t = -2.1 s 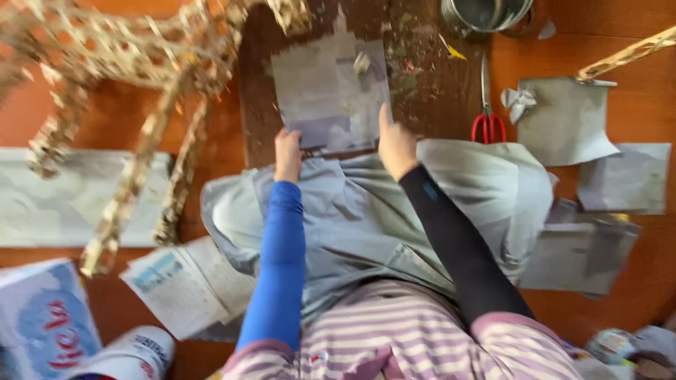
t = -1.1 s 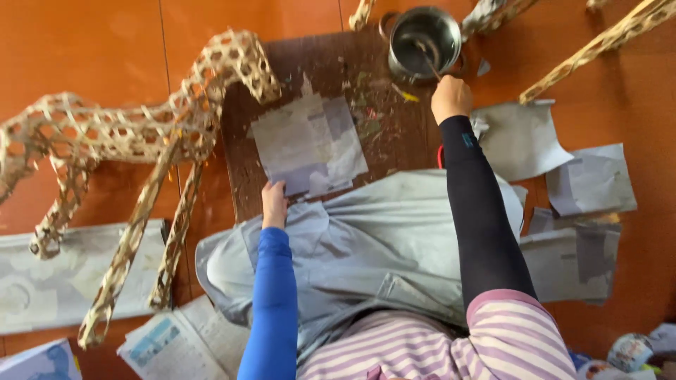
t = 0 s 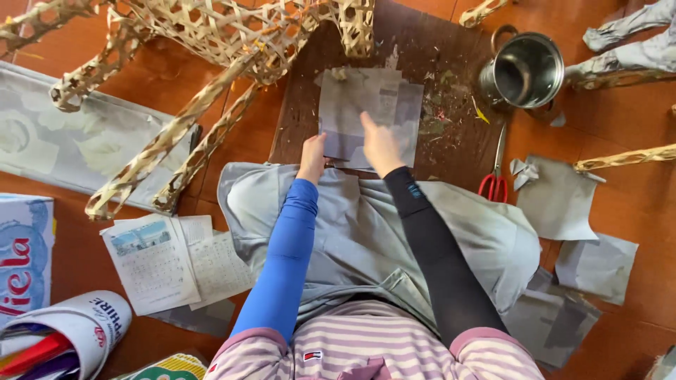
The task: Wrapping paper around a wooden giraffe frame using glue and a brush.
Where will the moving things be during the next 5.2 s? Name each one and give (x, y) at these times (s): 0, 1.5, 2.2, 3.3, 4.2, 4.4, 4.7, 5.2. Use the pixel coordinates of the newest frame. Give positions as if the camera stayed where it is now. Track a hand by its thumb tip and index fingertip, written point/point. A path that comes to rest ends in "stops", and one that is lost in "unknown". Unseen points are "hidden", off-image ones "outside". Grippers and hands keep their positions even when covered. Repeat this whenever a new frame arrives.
wooden-handled glue brush: (354, 100) (397, 139) (386, 149) (405, 138) (406, 138) (411, 140) (402, 133) (361, 88)
left hand: (324, 132)/(330, 134) (327, 98)/(334, 98) (332, 110)/(336, 107) (333, 104)/(339, 100) (338, 100)/(342, 97) (341, 104)/(345, 99) (335, 115)/(337, 112) (334, 123)/(337, 118)
right hand: (371, 133)/(364, 115) (404, 169)/(404, 171) (395, 178)/(394, 170) (401, 171)/(400, 167) (403, 169)/(400, 174) (409, 170)/(406, 173) (409, 169)/(413, 157) (380, 133)/(376, 103)

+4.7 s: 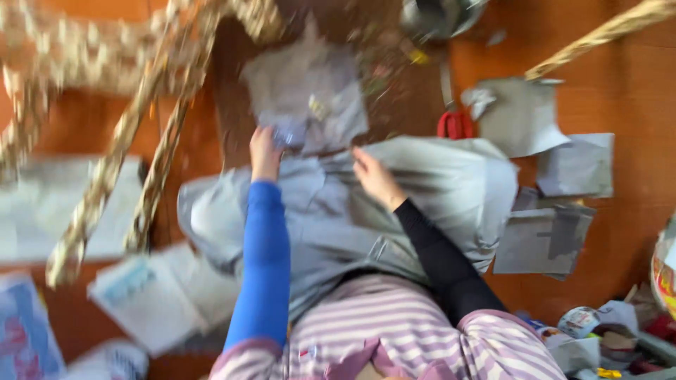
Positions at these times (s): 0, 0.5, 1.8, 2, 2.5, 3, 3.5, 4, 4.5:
wooden-handled glue brush: (336, 130) (292, 95) (373, 76) (319, 132) (376, 154) (450, 33) (435, 14) stops
grey paper sheet with purplish patches: (306, 97) (306, 97) (306, 97) (306, 97) (306, 97) (306, 97) (306, 97) (306, 97) (312, 80)
left hand: (271, 126)/(272, 122) (274, 133)/(276, 128) (267, 124)/(274, 120) (268, 125)/(276, 122) (265, 129)/(272, 125) (275, 116)/(278, 114) (274, 104)/(277, 101) stops
right hand: (354, 163)/(355, 149) (318, 133)/(305, 105) (379, 109)/(380, 110) (345, 160)/(343, 152) (394, 177)/(396, 178) (492, 51)/(479, 47) (350, 160)/(350, 156) stops

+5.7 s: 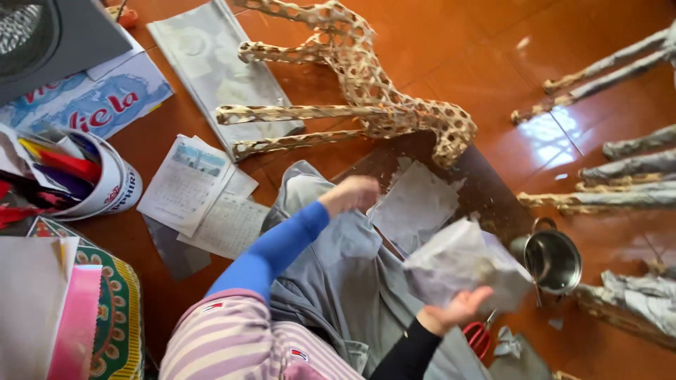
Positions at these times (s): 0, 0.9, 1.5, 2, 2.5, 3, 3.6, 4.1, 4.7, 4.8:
woven bamboo giraffe frame: (364, 79) (367, 75) (354, 149) (375, 170) (390, 188) (378, 178) (358, 168) (353, 169) (357, 174) (361, 175)
grey paper sheet with purplish patches: (465, 269) (473, 287) (472, 288) (463, 284) (477, 235) (456, 228) (441, 224) (444, 231) (429, 225) (434, 225)
left hand: (373, 187)/(376, 189) (336, 126)/(333, 119) (376, 157)/(376, 155) (394, 219)/(401, 203) (407, 249)/(415, 239) (421, 194)/(424, 184) (406, 181)/(410, 177) (413, 184)/(414, 179) (413, 178)/(411, 176) (421, 173)/(420, 156)
right hand: (473, 297)/(482, 272) (482, 307)/(497, 297) (482, 307)/(496, 294) (479, 301)/(490, 288) (427, 246)/(442, 225) (415, 253)/(423, 221) (475, 254)/(483, 247) (521, 246)/(517, 256) (425, 245)/(457, 215) (422, 244)/(455, 213)

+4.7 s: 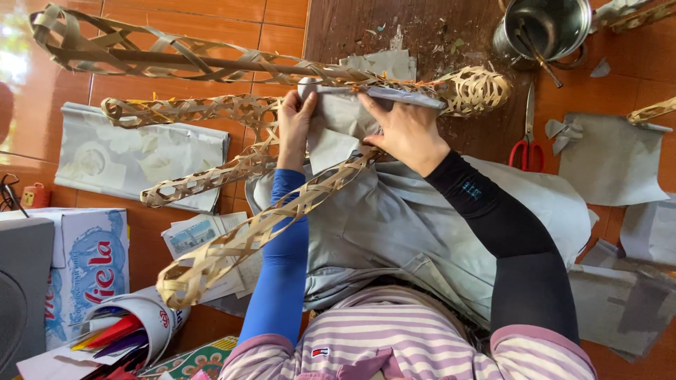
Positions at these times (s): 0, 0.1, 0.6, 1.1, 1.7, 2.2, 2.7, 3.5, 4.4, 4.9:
woven bamboo giraffe frame: (290, 129) (293, 127) (305, 124) (296, 123) (295, 123) (292, 122) (288, 110) (291, 110) (303, 132) (311, 130)
grey paper sheet with purplish patches: (357, 121) (357, 119) (352, 118) (358, 109) (360, 107) (363, 99) (362, 80) (355, 78) (372, 123) (389, 138)
left hand: (313, 93)/(312, 91) (308, 85)/(292, 72) (343, 69)/(347, 64) (309, 88)/(287, 73) (309, 151)/(286, 127) (350, 96)/(352, 80) (329, 58)/(327, 55) (395, 144)/(372, 114) (374, 116)/(366, 96) (383, 131)/(362, 123)
right hand: (370, 141)/(361, 92) (368, 142)/(359, 90) (364, 145)/(356, 94) (365, 141)/(363, 87) (364, 140)/(363, 82) (365, 133)/(358, 78) (358, 105)/(363, 52) (365, 48)/(379, 4) (374, 145)/(398, 97) (415, 102)/(419, 104)

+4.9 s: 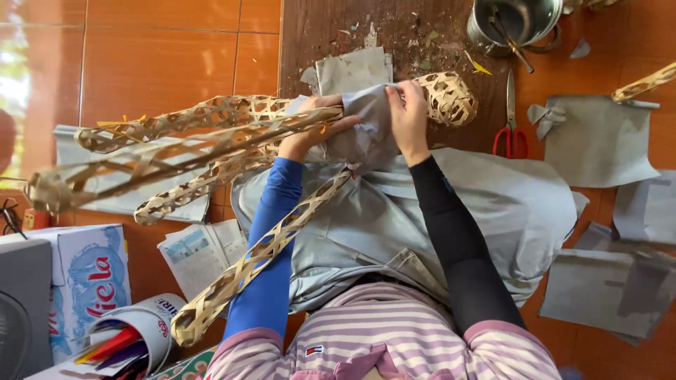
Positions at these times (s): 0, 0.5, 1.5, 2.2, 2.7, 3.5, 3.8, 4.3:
woven bamboo giraffe frame: (285, 127) (280, 124) (278, 124) (268, 93) (273, 89) (192, 55) (233, 89) outside
grey paper sheet with purplish patches: (364, 127) (348, 121) (338, 116) (291, 23) (301, 12) (181, 27) (243, 70) hidden
left hand: (357, 120)/(337, 115) (354, 117)/(343, 110) (341, 90)/(341, 80) outside outside (130, 73)/(127, 43) (219, 113)/(235, 103) (238, 100)/(247, 98)
right hand: (386, 88)/(392, 90) (368, 126)/(371, 108) (377, 89)/(368, 60) (328, 144)/(360, 70) (347, 134)/(370, 63) (383, 206)/(352, 175) (372, 173)/(350, 173) (320, 108)/(322, 88)

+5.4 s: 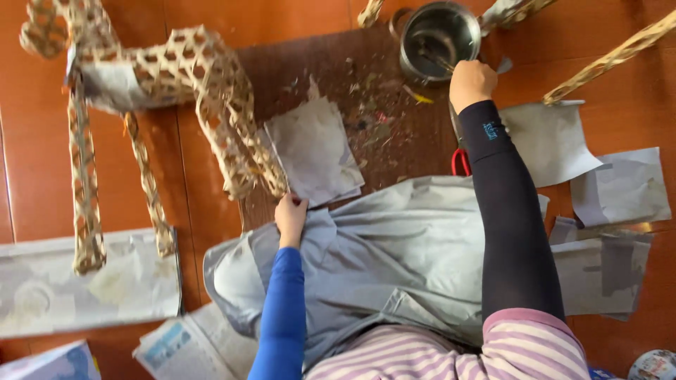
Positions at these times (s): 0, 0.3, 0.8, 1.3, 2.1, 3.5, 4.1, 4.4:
wooden-handled glue brush: (440, 61) (433, 72) (353, 167) (295, 208) (324, 169) (414, 98) (380, 111) (380, 111)
plain grey paper sheet: (314, 151) (314, 151) (314, 151) (314, 151) (314, 151) (314, 151) (313, 158) (311, 116)
left hand: (307, 199)/(298, 201) (308, 198)/(299, 197) (302, 198)/(301, 194) (302, 201)/(305, 200) (304, 201)/(307, 202) (300, 196)/(304, 203) (294, 192)/(302, 199) (240, 188)/(259, 182)
right hand: (462, 73)/(465, 71) (444, 84)/(447, 88) (390, 187)/(378, 172) (330, 236)/(320, 216) (351, 197)/(345, 179) (431, 108)/(409, 115) (322, 160)/(313, 156) (338, 151)/(321, 147)

